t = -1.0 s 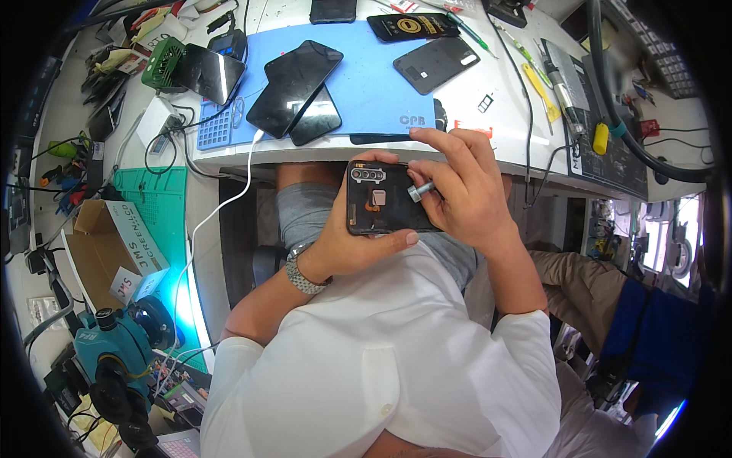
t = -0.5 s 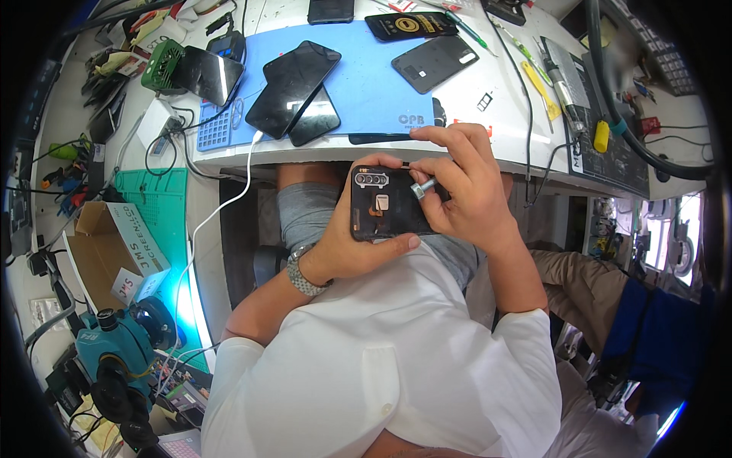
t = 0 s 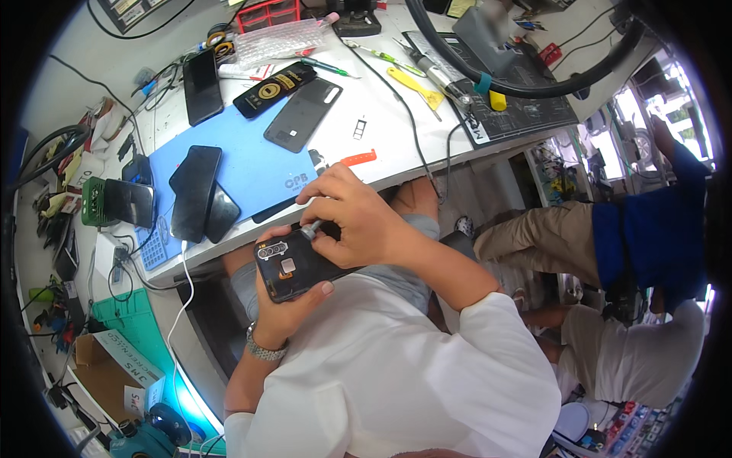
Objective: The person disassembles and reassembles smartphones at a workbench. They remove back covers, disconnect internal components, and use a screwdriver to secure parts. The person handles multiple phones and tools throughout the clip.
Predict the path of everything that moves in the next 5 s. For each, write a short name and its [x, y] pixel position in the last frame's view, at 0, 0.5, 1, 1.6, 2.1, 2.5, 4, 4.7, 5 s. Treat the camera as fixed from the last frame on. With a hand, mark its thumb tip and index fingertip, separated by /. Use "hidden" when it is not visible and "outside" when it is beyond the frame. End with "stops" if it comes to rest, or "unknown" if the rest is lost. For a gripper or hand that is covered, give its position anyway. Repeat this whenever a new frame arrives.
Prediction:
black smartphone without back cover: [303, 261] [307, 252] [307, 252] [313, 246] [314, 239] [318, 237] [318, 255] stops
silver precision screwdriver: [313, 227] [537, 76] [509, 44] [516, 53] [472, 108] [393, 205] [332, 227] [322, 256] [320, 256]
left hand: [332, 288]/[289, 228] [310, 287]/[274, 222] [304, 286]/[269, 223] [312, 281]/[277, 218] [320, 272]/[279, 213] [333, 265]/[291, 213] [341, 283]/[300, 228] [336, 280]/[291, 227] [334, 278]/[292, 229]
right hand: [323, 234]/[313, 221] [522, 68]/[520, 68] [506, 44]/[505, 47] [517, 46]/[514, 49] [504, 78]/[503, 80] [384, 207]/[381, 198] [332, 238]/[319, 207] [337, 252]/[308, 234] [330, 250]/[307, 235]

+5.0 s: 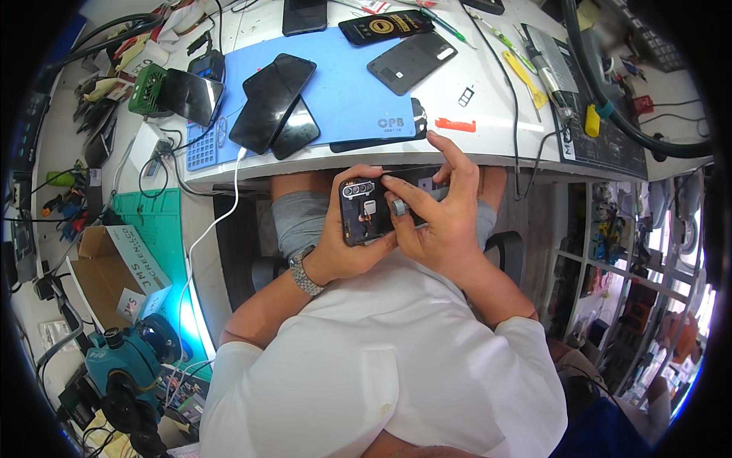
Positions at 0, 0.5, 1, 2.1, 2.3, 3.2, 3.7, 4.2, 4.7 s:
black smartphone without back cover: [389, 203] [383, 202] [361, 211] [389, 198] [375, 194] [340, 189] [352, 229] [347, 225] [347, 220]
silver precision screwdriver: [398, 207] [403, 201] hidden [408, 199] [406, 186] [367, 100] [373, 105] stops
left hand: [399, 235]/[376, 169] [397, 236]/[371, 169] [386, 236]/[352, 168] [400, 235]/[378, 162] [383, 225]/[349, 154] [330, 214]/[322, 164] [356, 219]/[354, 180] [335, 183]/[344, 173] [333, 179]/[341, 173]
right hand: [407, 204]/[392, 181] [407, 199]/[396, 177] [391, 210]/[381, 184] [409, 202]/[401, 179] [413, 186]/[402, 160] [374, 124]/[370, 109] [350, 176]/[343, 159] [355, 169]/[351, 156] [361, 182]/[362, 166]

